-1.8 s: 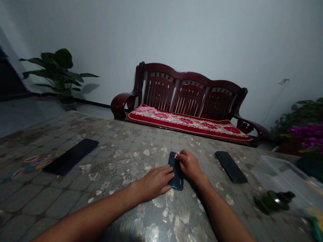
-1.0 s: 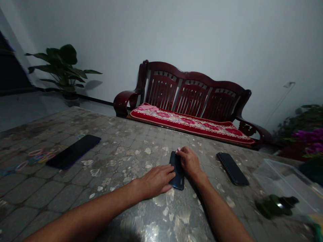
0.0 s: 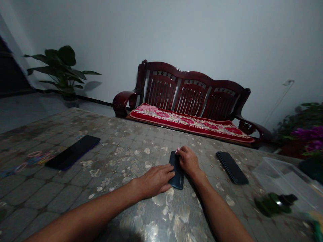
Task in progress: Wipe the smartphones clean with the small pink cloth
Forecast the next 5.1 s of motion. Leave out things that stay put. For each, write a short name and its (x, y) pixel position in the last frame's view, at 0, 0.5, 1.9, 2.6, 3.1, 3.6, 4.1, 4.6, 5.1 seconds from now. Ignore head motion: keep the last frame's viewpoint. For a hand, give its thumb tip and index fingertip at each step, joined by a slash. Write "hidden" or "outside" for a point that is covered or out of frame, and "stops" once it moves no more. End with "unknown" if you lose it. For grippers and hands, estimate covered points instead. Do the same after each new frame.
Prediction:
dark blue smartphone: (176, 170) (176, 170) (176, 170) (176, 170) (170, 168) (168, 168) (167, 167) stops
small pink cloth: (178, 151) (176, 150) (175, 153) (175, 154) (174, 153) (171, 151) (166, 149) (162, 150) (167, 151)
left hand: (169, 186)/(174, 179) (169, 187)/(174, 178) (170, 186)/(175, 179) (170, 186)/(174, 179) (165, 186)/(167, 179) (162, 184)/(164, 181) (162, 185)/(162, 181) (163, 183)/(163, 180) (163, 182)/(164, 179)
right hand: (179, 153)/(175, 154) (178, 153)/(173, 153) (176, 157)/(173, 157) (178, 157)/(174, 157) (175, 155)/(172, 154) (172, 151)/(169, 151) (167, 148)/(165, 150) (164, 150)/(162, 153) (169, 154)/(165, 156)

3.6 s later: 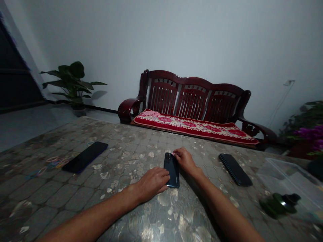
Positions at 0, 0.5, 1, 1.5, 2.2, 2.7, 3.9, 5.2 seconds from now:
small pink cloth: (174, 154) (169, 152) (166, 153) (170, 153) (172, 157) (173, 156) (173, 154) (169, 152)
left hand: (167, 186)/(168, 182) (167, 186)/(167, 183) (167, 184)/(168, 181) (167, 183)/(168, 181) (166, 182)/(168, 178) (165, 181)/(168, 177) stops
right hand: (175, 154)/(172, 154) (170, 151)/(168, 153) (167, 153)/(166, 156) (172, 157)/(169, 159) (175, 160)/(171, 159) (176, 160)/(171, 160) (174, 157)/(171, 157) (169, 157)/(166, 158)

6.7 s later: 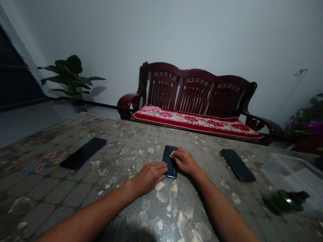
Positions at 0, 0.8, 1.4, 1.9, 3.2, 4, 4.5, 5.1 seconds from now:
small pink cloth: (173, 154) (173, 154) (172, 150) (170, 150) (181, 149) (183, 148) (184, 146) (182, 148)
left hand: (163, 176)/(168, 171) (163, 176)/(168, 170) (166, 175)/(168, 172) (167, 175)/(168, 173) (156, 165)/(169, 152) (160, 164)/(171, 150) (164, 164)/(159, 153) (167, 188)/(168, 169)
right hand: (175, 158)/(170, 158) (175, 156)/(170, 157) (174, 153)/(170, 153) (172, 153)/(167, 154) (181, 150)/(179, 149) (183, 148)/(181, 146) (184, 147)/(182, 145) (181, 148)/(178, 147)

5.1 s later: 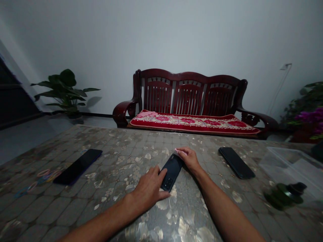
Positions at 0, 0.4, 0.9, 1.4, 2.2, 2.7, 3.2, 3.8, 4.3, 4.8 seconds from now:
small pink cloth: (179, 151) (174, 153) (175, 152) (171, 160) (168, 155) (166, 157) (165, 158) (167, 161) stops
left hand: (167, 194)/(166, 174) (168, 197)/(168, 175) (170, 199)/(172, 182) (170, 197)/(172, 185) (170, 194)/(170, 183) (170, 193)/(169, 183) (169, 191)/(169, 181) (168, 190)/(168, 180) (166, 188)/(167, 179) (165, 185)/(166, 177)
right hand: (178, 151)/(176, 150) (173, 153)/(171, 152) (176, 155)/(172, 155) (175, 161)/(170, 163) (171, 158)/(167, 159) (168, 159)/(164, 161) (168, 162)/(164, 163) (171, 162)/(167, 164) stops

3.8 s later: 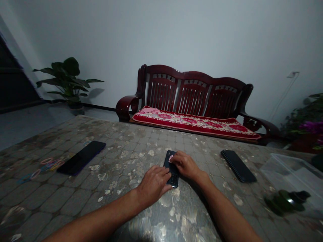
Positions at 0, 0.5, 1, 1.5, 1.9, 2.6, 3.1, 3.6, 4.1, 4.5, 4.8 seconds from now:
dark blue smartphone: (171, 169) (170, 166) (169, 166) (169, 166) (169, 164) (167, 161) (167, 161) (167, 161) stops
small pink cloth: (171, 159) (172, 158) (172, 158) (172, 158) (173, 158) (173, 157) (172, 157) (174, 155) (174, 154) (174, 156) (178, 153)
left hand: (171, 187)/(171, 178) (169, 185)/(170, 177) (168, 182)/(169, 175) (167, 181)/(169, 174) (166, 180)/(169, 173) (171, 179)/(167, 169) (169, 177)/(167, 165) (166, 175)/(167, 165) (167, 177)/(167, 166) (160, 163)/(166, 156) (155, 161)/(175, 154)
right hand: (175, 160)/(170, 162) (176, 161)/(171, 162) (176, 160)/(171, 162) (176, 160)/(170, 162) (176, 162)/(171, 162) (175, 159)/(171, 160) (174, 159)/(170, 160) (176, 158)/(172, 158) (175, 157)/(171, 158) (176, 160)/(171, 159) (179, 155)/(176, 155)

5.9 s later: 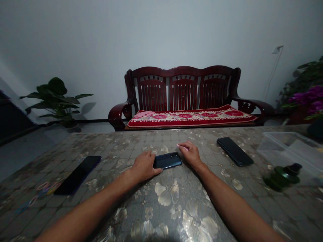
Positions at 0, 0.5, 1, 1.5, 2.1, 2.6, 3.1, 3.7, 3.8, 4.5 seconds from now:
dark blue smartphone: (167, 161) (167, 166) (166, 167) (166, 168) (168, 168) stops
small pink cloth: (179, 145) (177, 150) (173, 156) (171, 152) (173, 148) (171, 147) (172, 146) (166, 152) stops
left hand: (161, 169)/(155, 160) (165, 185)/(165, 165) (162, 191)/(167, 169) (165, 191)/(169, 172) (166, 190)/(169, 171) (165, 190)/(169, 172) (175, 188)/(171, 171) (170, 187)/(172, 173) stops
right hand: (179, 146)/(177, 146) (180, 152)/(175, 152) (177, 157)/(174, 158) (173, 155)/(170, 156) (174, 151)/(172, 153) (172, 151)/(170, 153) (173, 149)/(170, 151) (168, 154)/(165, 155) (168, 153)/(165, 154) (172, 155)/(167, 155)

